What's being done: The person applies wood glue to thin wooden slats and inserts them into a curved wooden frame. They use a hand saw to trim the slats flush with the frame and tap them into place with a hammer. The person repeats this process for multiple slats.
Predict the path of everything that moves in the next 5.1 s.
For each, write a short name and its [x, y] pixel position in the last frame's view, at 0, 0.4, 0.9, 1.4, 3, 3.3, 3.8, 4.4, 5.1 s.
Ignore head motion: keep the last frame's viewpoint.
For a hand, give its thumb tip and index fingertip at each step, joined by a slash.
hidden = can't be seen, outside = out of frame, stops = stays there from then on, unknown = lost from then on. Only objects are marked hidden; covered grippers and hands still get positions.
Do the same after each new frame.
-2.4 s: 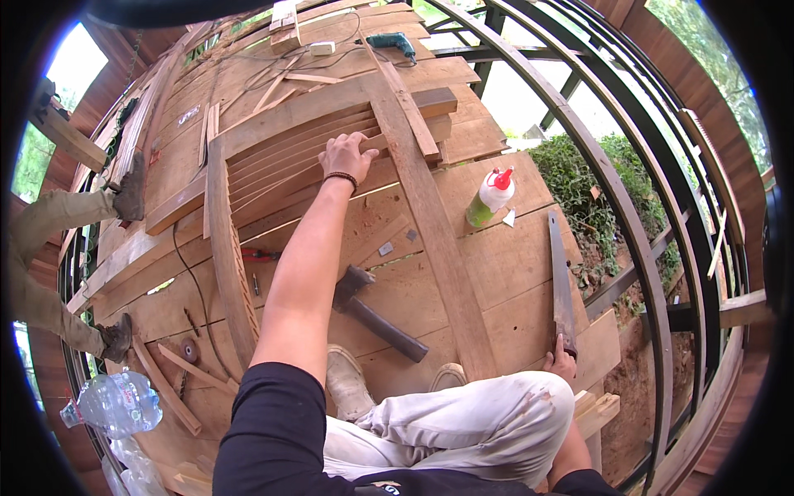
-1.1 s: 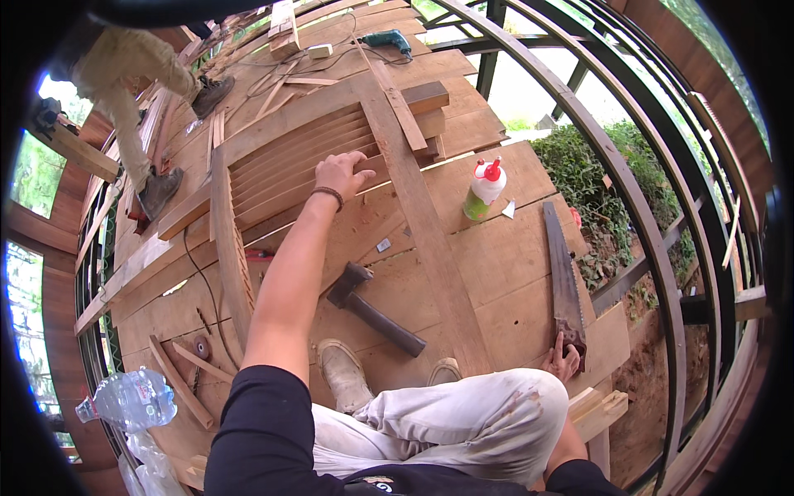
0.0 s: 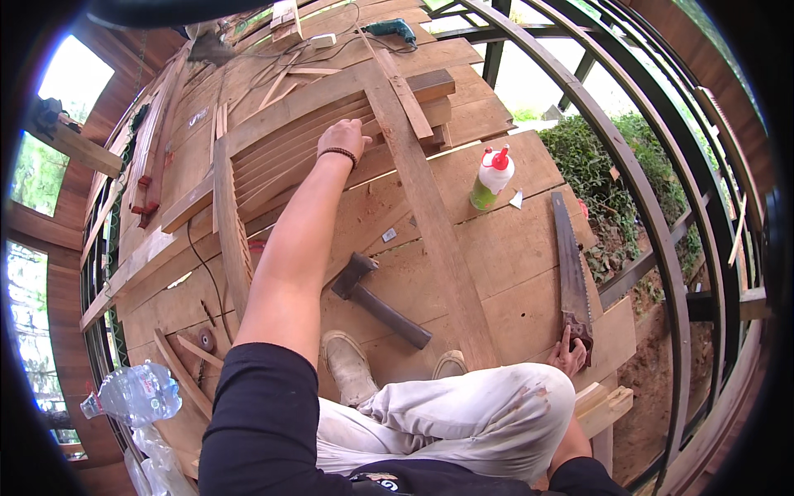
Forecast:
hand saw: [572, 278] [571, 278] [572, 277] [614, 207] [411, 192] [416, 188] [408, 185] [409, 186] [414, 191]
left hand: [368, 139]/[355, 131] [368, 138]/[355, 128] [370, 142]/[357, 133] [381, 135]/[371, 135] [388, 134]/[379, 137] stops
right hand: [557, 346]/[568, 326] [558, 345]/[569, 326] [558, 346]/[570, 326] [598, 318]/[609, 293] [454, 269]/[457, 228] [454, 258]/[457, 220] stops

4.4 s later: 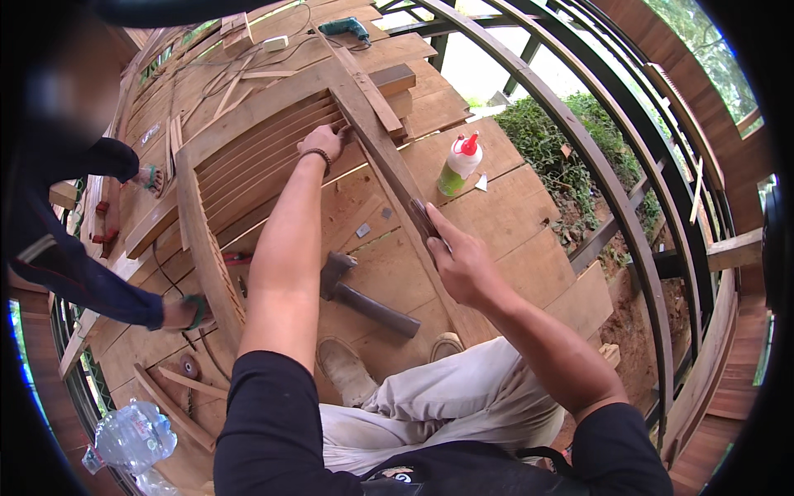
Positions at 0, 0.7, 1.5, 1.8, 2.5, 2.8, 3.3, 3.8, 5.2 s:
hand saw: [391, 177] [396, 182] [386, 175] [390, 176] [392, 179] [391, 179] [400, 189] [401, 191] [568, 187]
left hand: [351, 125]/[341, 129] [353, 129]/[343, 131] [346, 131]/[338, 131] [346, 130]/[336, 131] [342, 131]/[335, 131] [341, 132]/[335, 129] [343, 133]/[336, 131] [342, 133]/[337, 132] [285, 219]/[278, 202]
right hand: [435, 243]/[434, 206] [438, 242]/[437, 207] [436, 247]/[436, 213] [438, 248]/[437, 213] [439, 243]/[435, 211] [438, 244]/[435, 209] [440, 250]/[439, 214] [444, 258]/[442, 221] [576, 266]/[587, 241]

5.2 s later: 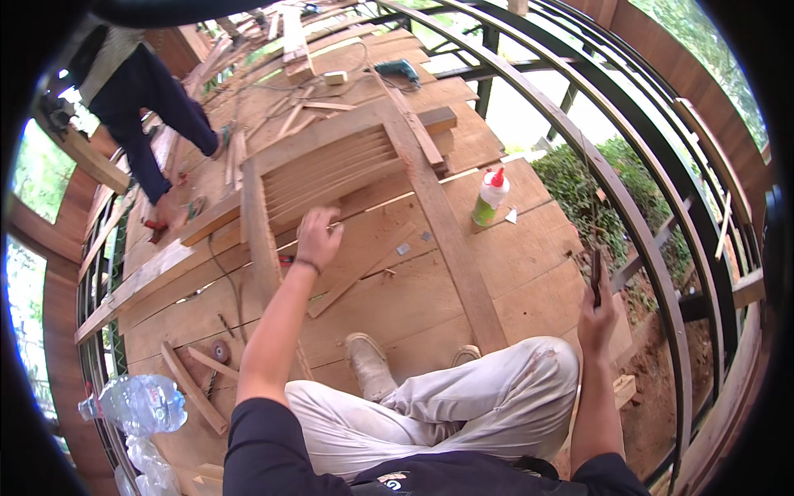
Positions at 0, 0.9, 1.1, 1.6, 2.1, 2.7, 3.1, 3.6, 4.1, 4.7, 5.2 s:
hand saw: [593, 223] [563, 312] [526, 241] stops
left hand: [337, 228]/[333, 214] [319, 349]/[308, 330] [304, 346]/[292, 330] [312, 215]/[300, 193] [307, 215]/[303, 200] [309, 214]/[303, 200] [313, 212]/[307, 192] [398, 168]/[393, 155] [400, 160]/[390, 149] [407, 168]/[403, 156] [399, 162]/[393, 153]
right hand: [588, 286]/[599, 263] [544, 357]/[545, 355] [568, 300]/[569, 304] [423, 202]/[425, 174] [410, 178]/[415, 144] [415, 191]/[416, 155] [419, 192]/[428, 166] [414, 194]/[433, 174] [416, 192]/[438, 171] stops

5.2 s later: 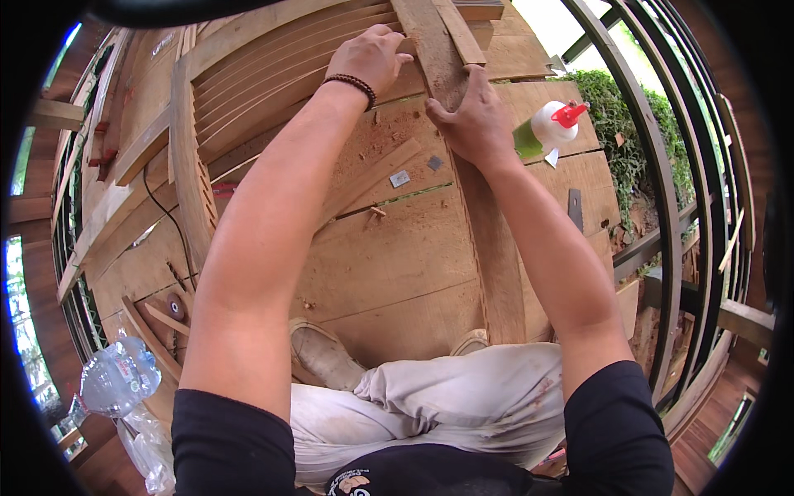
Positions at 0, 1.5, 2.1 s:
left hand: [405, 52]/[396, 38] [398, 72]/[388, 43] [395, 67]/[381, 43]
right hand: [431, 102]/[469, 73] [432, 106]/[469, 75] [417, 75]/[416, 21]

